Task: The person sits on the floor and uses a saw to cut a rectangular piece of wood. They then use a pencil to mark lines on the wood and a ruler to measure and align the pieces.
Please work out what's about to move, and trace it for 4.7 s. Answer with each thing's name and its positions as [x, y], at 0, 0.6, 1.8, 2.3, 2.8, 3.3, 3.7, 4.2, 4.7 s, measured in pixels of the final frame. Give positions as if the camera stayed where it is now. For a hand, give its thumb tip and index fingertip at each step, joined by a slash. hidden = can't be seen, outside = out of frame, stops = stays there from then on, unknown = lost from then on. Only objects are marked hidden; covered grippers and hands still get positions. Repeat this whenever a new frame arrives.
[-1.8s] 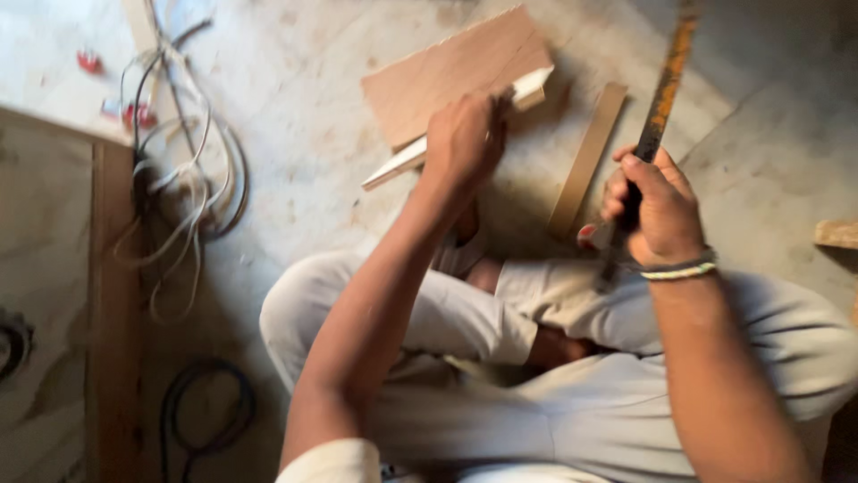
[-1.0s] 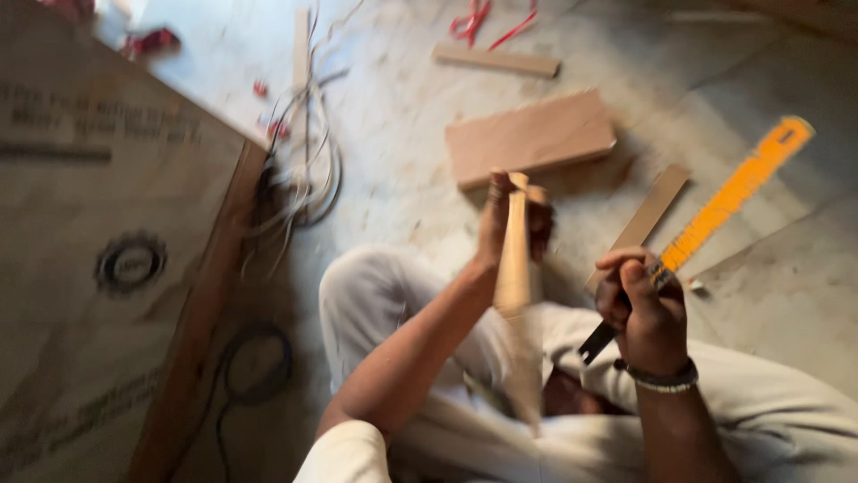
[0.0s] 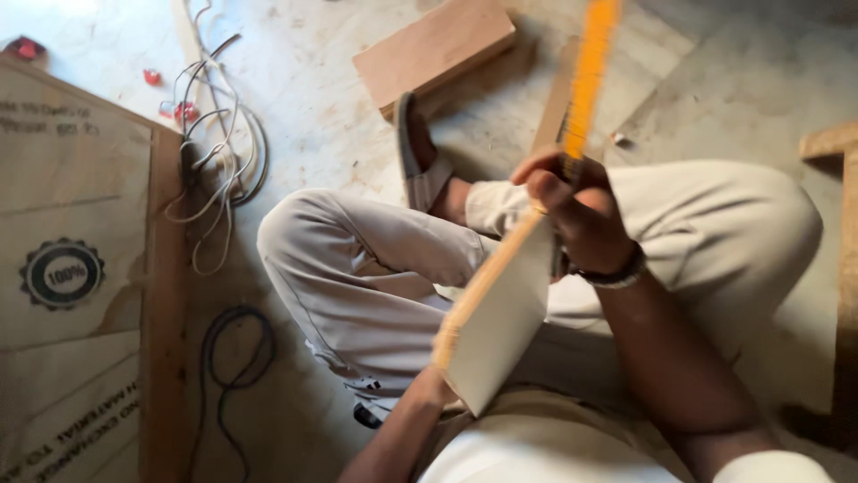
plywood panel with cut corners: [496, 311] [500, 268] [442, 43] [442, 43] [442, 43] [434, 67] [428, 63] [431, 45] [412, 56]
yellow and black hacksaw blade: [576, 145] [597, 136] [625, 164] [596, 88] [583, 110] [547, 124] [539, 90] [526, 85] [532, 88]
left hand: [412, 341]/[495, 327] [453, 285]/[462, 301] [558, 184]/[550, 182] [482, 104]/[488, 84] [489, 137]/[491, 115] [457, 145]/[423, 99] [464, 120]/[415, 74] [497, 123]/[444, 57] [493, 130]/[449, 59]
right hand: [541, 183]/[526, 191] [561, 183]/[560, 183] [634, 157]/[613, 146] [623, 74]/[615, 76] [590, 101]/[588, 102] [538, 132]/[541, 118] [538, 102]/[540, 83] [523, 89]/[526, 82] [532, 113]/[540, 108]

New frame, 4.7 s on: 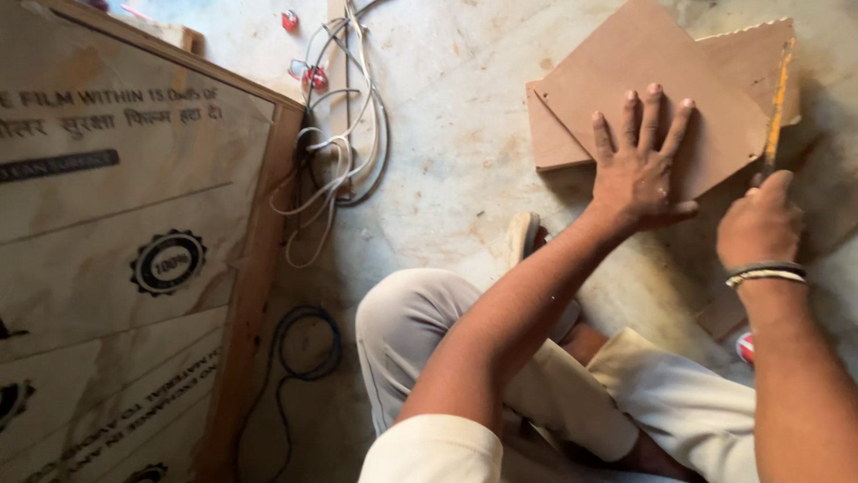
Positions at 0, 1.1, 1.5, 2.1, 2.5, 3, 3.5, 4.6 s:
plywood panel with cut corners: [649, 110] [653, 97] [647, 95] [630, 97] [633, 96] [641, 92] [634, 94] [647, 102]
yellow and black hacksaw blade: [770, 158] [752, 182] [741, 178] [737, 168] [739, 169] [752, 155] [742, 133] [763, 187]
left hand: [692, 217]/[685, 101] [657, 190]/[678, 98] [687, 204]/[682, 96] [669, 201]/[672, 94] [673, 200]/[668, 90] [650, 171]/[679, 94] [638, 176]/[666, 101] [664, 201]/[675, 102]
right hand: [749, 193]/[764, 190] [739, 199]/[749, 197] [711, 204]/[732, 195] [705, 202]/[732, 189] [713, 202]/[722, 190] [746, 169]/[743, 167] [736, 150]/[748, 150] [752, 213]/[750, 217]

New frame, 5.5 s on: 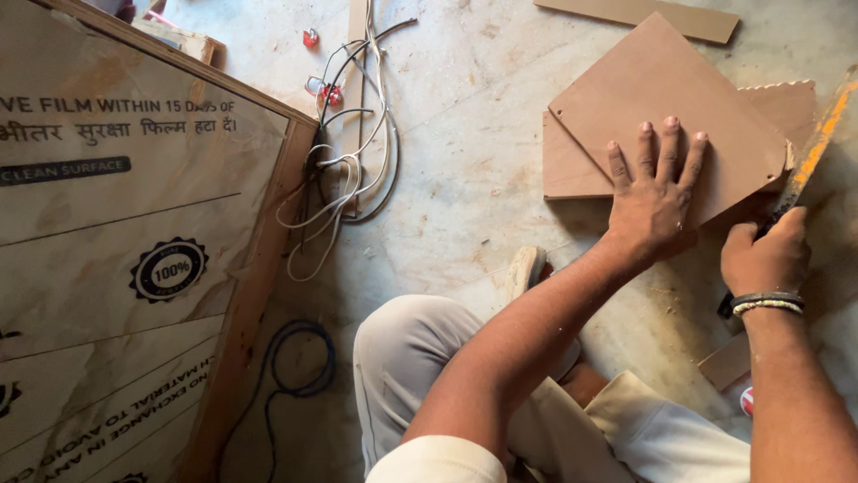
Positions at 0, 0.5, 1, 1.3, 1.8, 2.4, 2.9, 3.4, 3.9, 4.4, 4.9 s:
plywood panel with cut corners: [666, 123] [667, 126] [667, 127] [678, 140] [676, 137] [680, 139] [680, 140] [678, 131] [671, 139] [654, 188] [671, 120]
yellow and black hacksaw blade: [791, 192] [792, 197] [793, 198] [803, 208] [808, 206] [794, 221] [809, 213] [807, 215] [802, 210] outside outside
left hand: [693, 239]/[697, 134] [698, 239]/[699, 135] [691, 242]/[697, 139] [686, 213]/[701, 143] [703, 238]/[713, 140] [739, 245]/[715, 128] [746, 234]/[719, 115] [746, 230]/[722, 112] [738, 237]/[726, 126] [657, 266]/[649, 207] [660, 273]/[634, 250]
right hand: [752, 229]/[771, 222] [757, 228]/[779, 221] [766, 226]/[789, 223] [773, 230]/[786, 231] [790, 236]/[795, 227] [775, 249]/[787, 244] [790, 237]/[806, 239] [784, 245]/[804, 238] [784, 236]/[803, 233] [819, 338]/outside [817, 310]/outside

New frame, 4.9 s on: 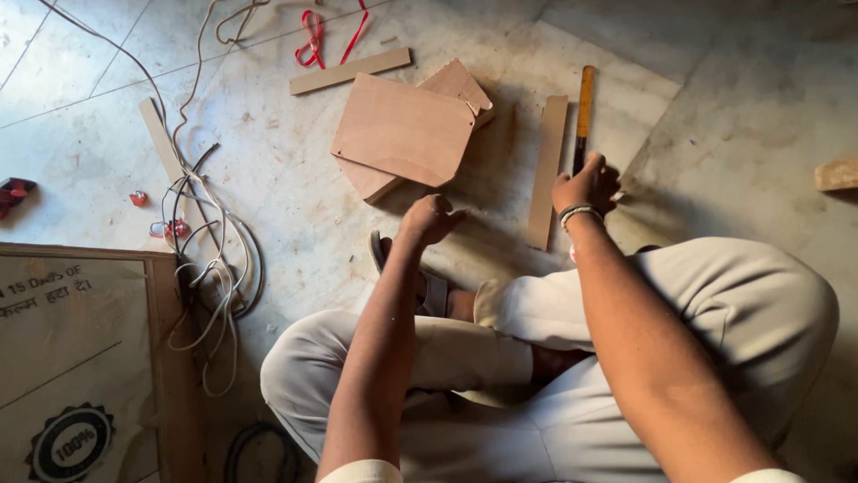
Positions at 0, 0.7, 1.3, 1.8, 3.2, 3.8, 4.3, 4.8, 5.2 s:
plywood panel with cut corners: [404, 130] [414, 137] [421, 131] [422, 132] [428, 113] [429, 121] [425, 130] [408, 145] [430, 140]
thin wooden strip: [547, 172] [528, 151] [520, 154] [527, 148] [516, 104] [556, 90] [533, 106] [467, 134] [488, 109]
left hand: [468, 213]/[450, 211] [448, 179]/[459, 192] [468, 200]/[458, 206] [488, 192]/[447, 142] [492, 160]/[428, 99] [489, 172]/[427, 111] [476, 195]/[420, 128] [470, 199]/[413, 139] [398, 149]/[360, 132]
right hand: [566, 177]/[587, 158] [536, 182]/[540, 166] [530, 173]/[534, 169] [524, 177]/[524, 174] [525, 163]/[529, 177] [549, 146]/[548, 160] [563, 116]/[509, 153] [502, 179]/[520, 166] [516, 159]/[529, 145]

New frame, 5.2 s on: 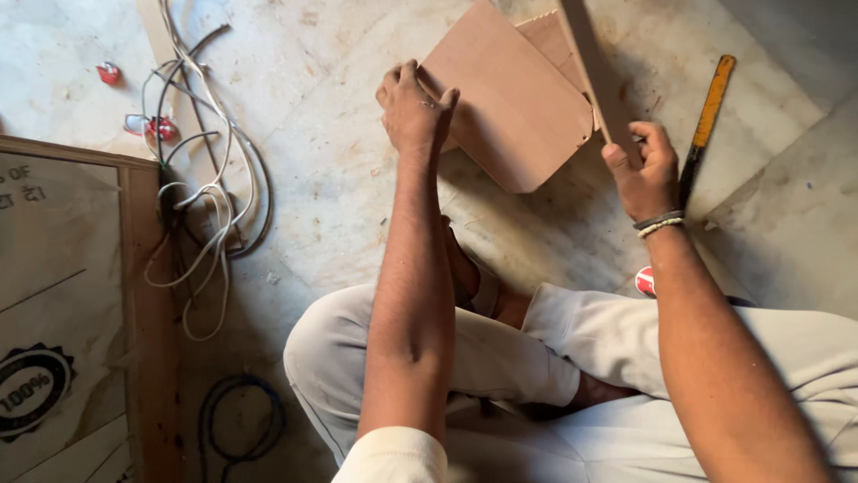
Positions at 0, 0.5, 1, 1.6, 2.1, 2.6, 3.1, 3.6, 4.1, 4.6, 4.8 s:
plywood panel with cut corners: [507, 97] [526, 108] [529, 97] stops
thin wooden strip: [597, 74] [514, 149] [505, 164] [535, 146] [500, 121] [521, 142] [505, 159] [517, 142] [506, 138] [508, 146] [518, 146]
left hand: [456, 95]/[412, 60] [463, 104]/[446, 76] [478, 172]/[492, 149] [503, 146]/[512, 128] [464, 110]/[481, 95] [472, 143]/[486, 136] [476, 146]/[493, 144] [523, 164]/[546, 125] [512, 154]/[521, 118] [519, 162]/[528, 126] [525, 165]/[536, 129]
right hand: [606, 148]/[623, 131] [557, 187]/[564, 150] [559, 173]/[582, 151] [612, 150]/[615, 149] [603, 148]/[593, 140] [592, 154]/[594, 150] [586, 154]/[585, 163] [597, 133]/[597, 148] [569, 135]/[597, 106] [564, 146]/[571, 127] [575, 141]/[597, 106]

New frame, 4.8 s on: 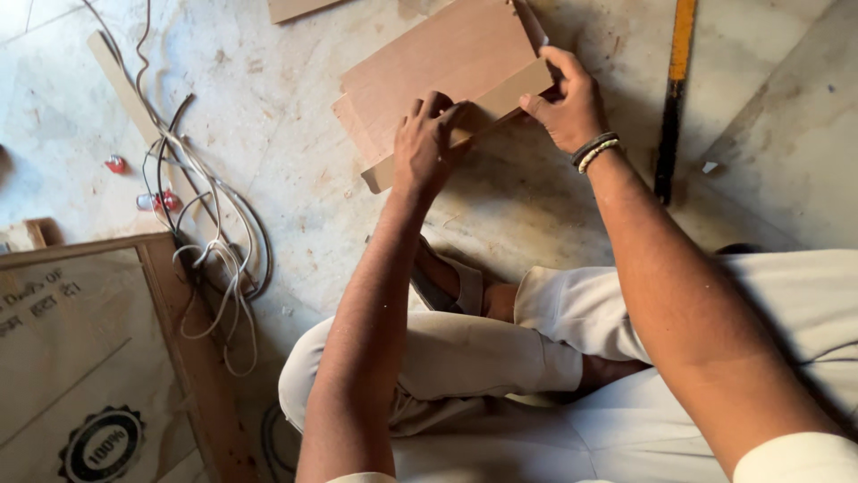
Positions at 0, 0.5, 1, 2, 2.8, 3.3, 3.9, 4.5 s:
yellow and black hacksaw blade: [674, 89] [674, 89] [674, 89] [674, 89] [674, 89] [690, 75] [517, 85] [440, 77]
thin wooden strip: [459, 125] [455, 123] [454, 123] [453, 117] [438, 109] [430, 116] [437, 113] [447, 122]
left hand: [469, 143]/[467, 104] [467, 140]/[463, 97] [468, 139]/[462, 97] [502, 114]/[508, 79] [484, 94]/[489, 62] [473, 86]/[473, 66] [481, 96]/[481, 66] [493, 100]/[484, 68]
right hand: [523, 98]/[538, 49] [525, 108]/[528, 53] [529, 107]/[528, 59] [536, 95]/[529, 49] [652, 89]/[696, 70] [693, 94]/[740, 79] [539, 112]/[545, 80] [524, 107]/[519, 37]

